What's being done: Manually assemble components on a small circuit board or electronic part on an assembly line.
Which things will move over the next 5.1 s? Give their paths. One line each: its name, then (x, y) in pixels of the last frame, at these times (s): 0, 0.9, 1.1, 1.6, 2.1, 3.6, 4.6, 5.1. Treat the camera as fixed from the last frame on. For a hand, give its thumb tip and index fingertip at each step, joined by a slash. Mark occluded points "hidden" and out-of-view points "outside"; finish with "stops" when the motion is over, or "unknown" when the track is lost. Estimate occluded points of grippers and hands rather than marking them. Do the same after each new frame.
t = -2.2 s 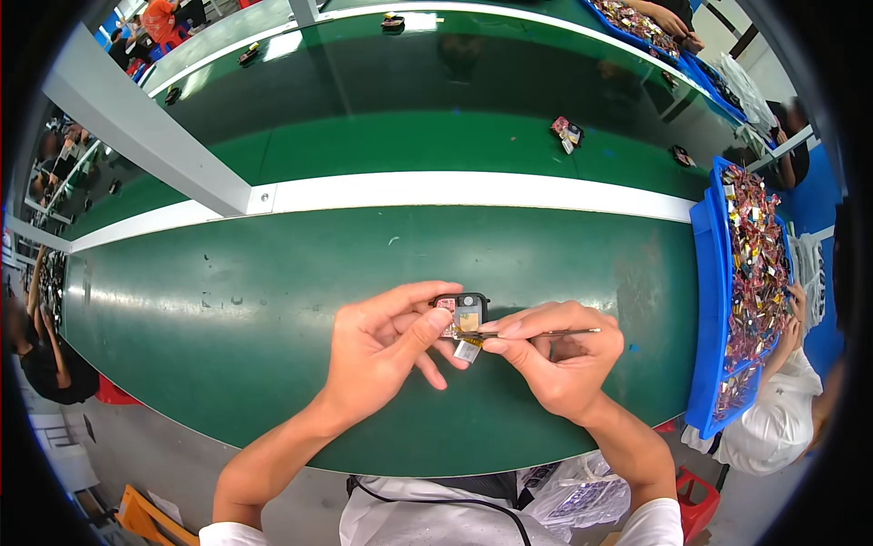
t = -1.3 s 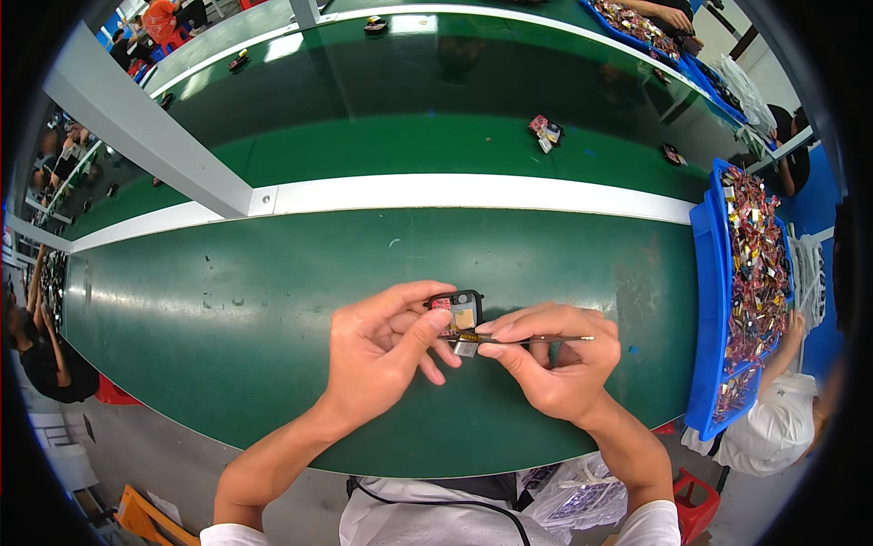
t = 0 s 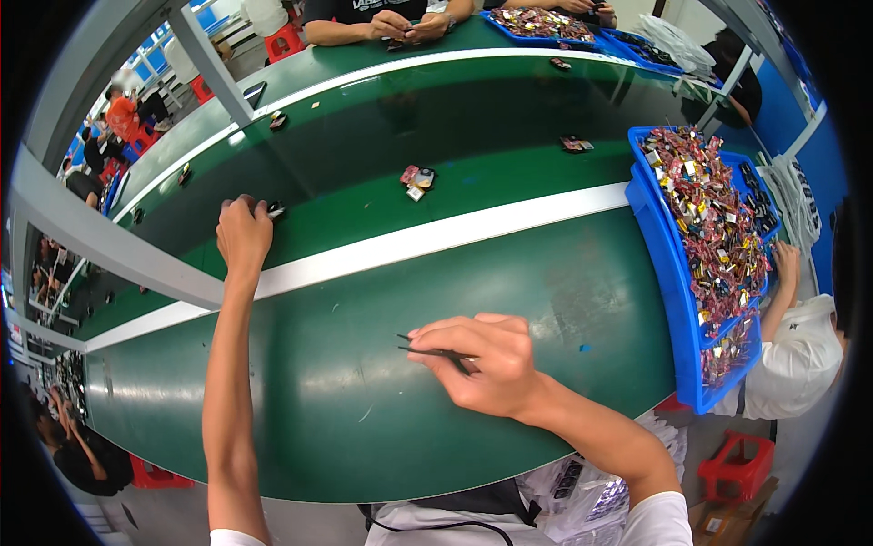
black tweezers: (439, 354) (445, 353) (453, 336) (451, 333) (453, 324) (475, 344) (475, 351) (475, 352)
black casing with circuit board and battery: (273, 210) (232, 234) stops
black casing with circuit board and battery: (417, 180) (396, 214) (382, 302) (368, 341) (368, 340) (381, 345) (384, 347) (391, 348)
left hand: (264, 204)/(259, 199) (392, 197)/(390, 201) (383, 287)/(385, 284) (384, 333)/(382, 331) (388, 336)/(385, 328) (397, 337)/(410, 321) stops
right hand: (422, 350)/(424, 346) (424, 353)/(426, 349) (427, 349)/(434, 338) (428, 347)/(436, 330) (433, 339)/(439, 323) (442, 351)/(451, 347) (444, 357)/(451, 353) (447, 358)/(455, 352)

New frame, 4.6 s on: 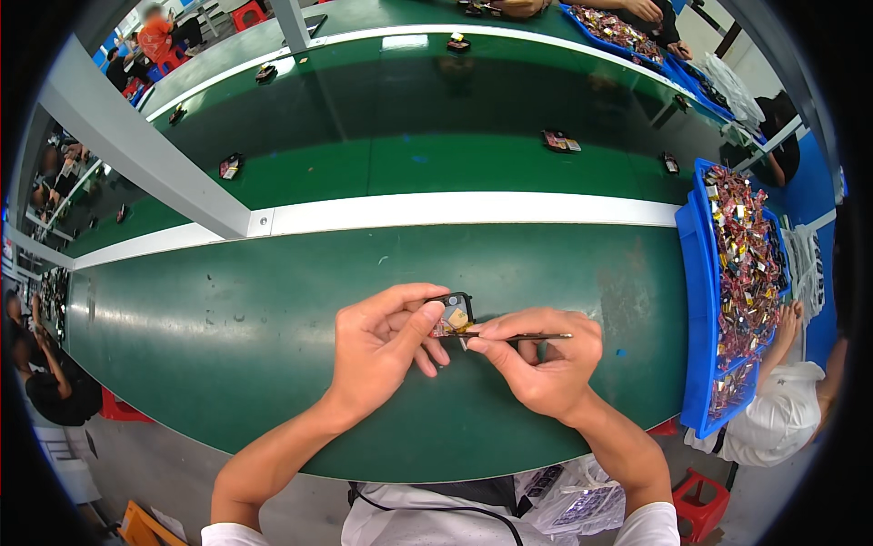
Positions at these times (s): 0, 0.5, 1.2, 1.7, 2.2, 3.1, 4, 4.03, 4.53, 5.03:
black tweezers: (516, 336) (514, 336) (506, 362) (521, 331) (490, 347) (530, 300) (523, 301) stops
black casing with circuit board and battery: (452, 315) (458, 318) (468, 319) (467, 265) (314, 135) stops
black casing with circuit board and battery: (561, 141) (561, 141) (561, 141) (561, 141) (561, 141) (483, 307) (452, 307) (452, 307) (459, 311) (466, 309)
left hand: (437, 308)/(446, 290) (437, 308)/(448, 293) (454, 320)/(458, 295) (433, 256)/(437, 244) (411, 95)/(405, 86) (432, 290)/(434, 287) (438, 302)/(436, 291) (439, 302)/(436, 291) (440, 307)/(443, 292) (442, 308)/(444, 292)
right hand: (480, 337)/(490, 334) (481, 338)/(494, 333) (490, 351)/(489, 354) (499, 327)/(506, 325) (474, 339)/(481, 337) (501, 314)/(511, 297) unknown

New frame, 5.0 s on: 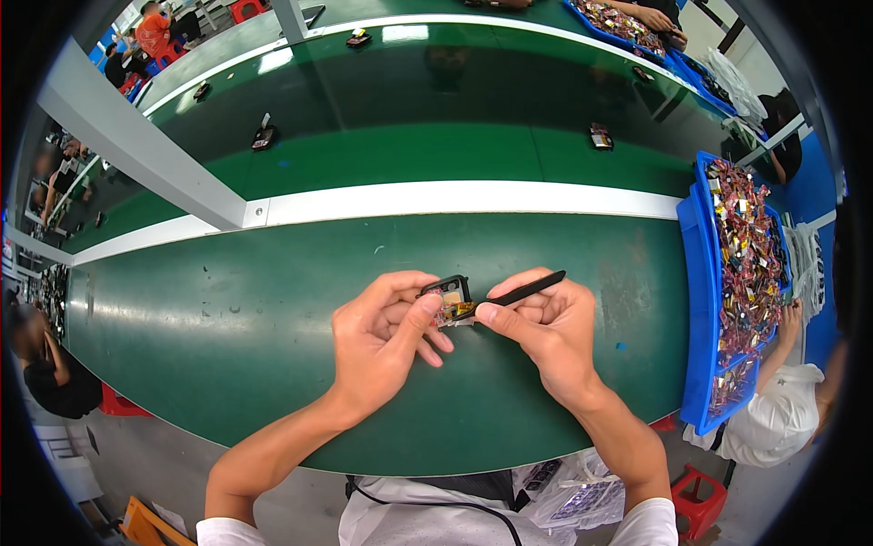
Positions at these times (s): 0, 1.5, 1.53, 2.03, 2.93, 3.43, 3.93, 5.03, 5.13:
black tweezers: (516, 295) (530, 314) stops
right hand: (485, 308)/(492, 297) (492, 319)/(505, 311) (492, 319)/(505, 311) (498, 316)/(515, 306) (492, 323)/(504, 315) (492, 322)/(506, 315) (493, 321)/(508, 315) (496, 320)/(510, 312) (498, 319)/(512, 310)

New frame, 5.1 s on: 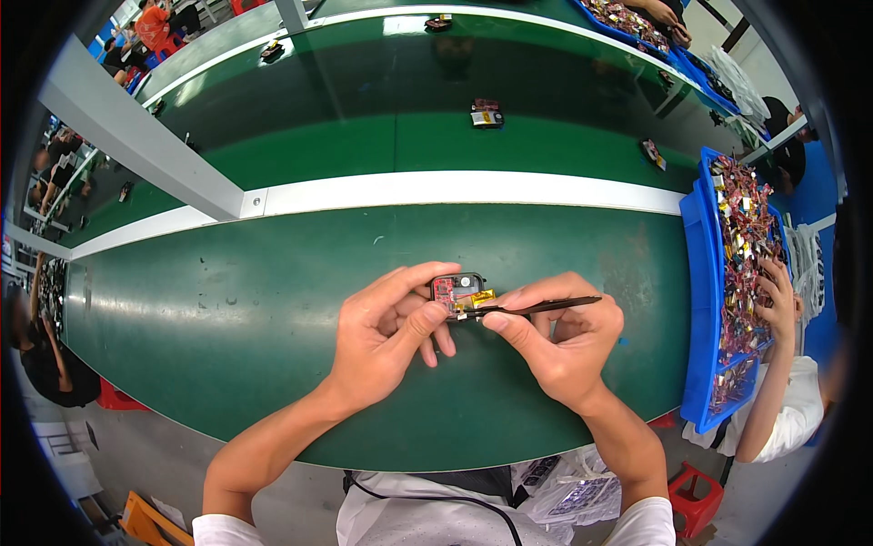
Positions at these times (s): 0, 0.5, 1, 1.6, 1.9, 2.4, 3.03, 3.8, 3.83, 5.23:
black tweezers: (533, 308) (534, 308) (532, 318) (529, 306) (529, 312) (512, 351) (497, 349) (512, 327) (512, 325) (541, 294)
black casing with circuit board and battery: (458, 295) (458, 297) (459, 306) (456, 300) (452, 298) (455, 298) (460, 299) (271, 142) stops
black casing with circuit board and battery: (486, 113) (486, 113) (486, 113) (486, 113) (486, 113) (486, 113) (486, 113) (486, 113) (486, 113) (439, 272)
left hand: (440, 307)/(453, 269) (440, 309)/(453, 270) (442, 310)/(457, 275) (440, 307)/(453, 273) (437, 303)/(448, 270) (439, 302)/(451, 272) (446, 300)/(451, 276) (333, 95)/(334, 87) (356, 90)/(361, 86) (407, 257)/(413, 250)
right hand: (493, 312)/(508, 302) (494, 313)/(508, 305) (491, 321)/(507, 316) (492, 313)/(507, 302) (492, 317)/(508, 303) (490, 335)/(494, 336) (486, 335)/(482, 341) (493, 315)/(499, 317) (493, 316)/(499, 317) (513, 300)/(528, 288)

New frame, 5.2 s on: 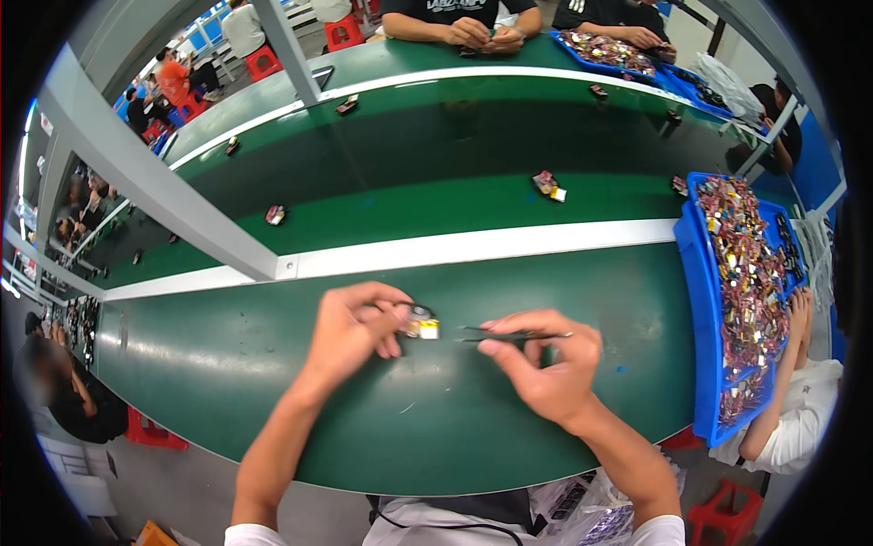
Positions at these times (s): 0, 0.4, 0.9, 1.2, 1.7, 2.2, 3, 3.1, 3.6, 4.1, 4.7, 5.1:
black tweezers: (516, 336) (517, 337) (532, 333) (536, 332) (551, 321) (558, 328) (567, 342) (567, 341) (575, 345) (576, 333) (577, 360) (569, 357)
black casing with circuit board and battery: (417, 322) (441, 343) (479, 337) (482, 334) (513, 330) (521, 331) (545, 326) (545, 325) (565, 319) (572, 309) stops
left hand: (402, 311)/(408, 305) (436, 338)/(439, 330) (458, 338)/(456, 325) (461, 338)/(458, 323) (477, 339)/(476, 318) (484, 334)/(495, 311) (497, 332)/(508, 310) (496, 332)/(507, 312) (504, 331)/(515, 311) (506, 329)/(514, 301) (522, 335)/(523, 309) (523, 328)/(524, 313)
right hand: (492, 343)/(502, 332) (490, 349)/(501, 337) (506, 346)/(519, 332) (514, 341)/(526, 327) (529, 335)/(538, 324) (533, 339)/(543, 329) (539, 344)/(551, 340) (539, 345)/(551, 341) (545, 346)/(552, 346) (553, 338)/(564, 328) (554, 351)/(557, 353) (556, 352)/(556, 350)

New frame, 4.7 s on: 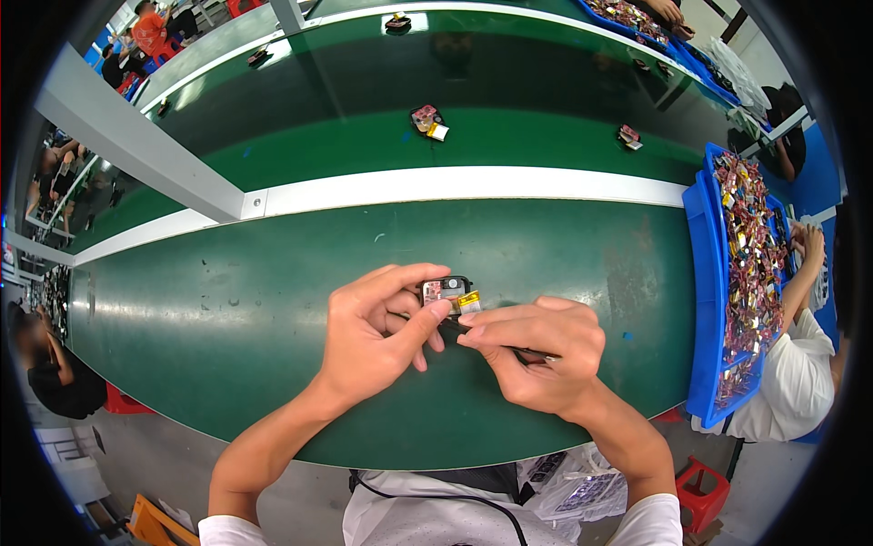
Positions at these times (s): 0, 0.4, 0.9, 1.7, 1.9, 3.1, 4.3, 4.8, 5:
black tweezers: (507, 348) (499, 342) (508, 318) (512, 314) (512, 292) (498, 286) (495, 312) (483, 330) (477, 319)
black casing with circuit board and battery: (449, 298) (461, 301) (171, 178) stops
black casing with circuit board and battery: (428, 123) (428, 123) (428, 123) (386, 160) (412, 253) (426, 305) (413, 296) (406, 297) (403, 300)
left hand: (441, 307)/(447, 274) (447, 298)/(452, 279) (294, 118)/(290, 115) (370, 143)/(364, 152) (397, 231)/(395, 235) (419, 290)/(425, 280) (403, 289)/(426, 260) (398, 285)/(422, 260) (395, 286)/(419, 266)
right hand: (481, 332)/(480, 337) (484, 332)/(481, 332) (481, 308)/(491, 311) (480, 318)/(492, 308) (486, 303)/(498, 287) (468, 301)/(479, 286) (457, 316)/(469, 312) (446, 320)/(453, 319) (445, 320)/(453, 315)

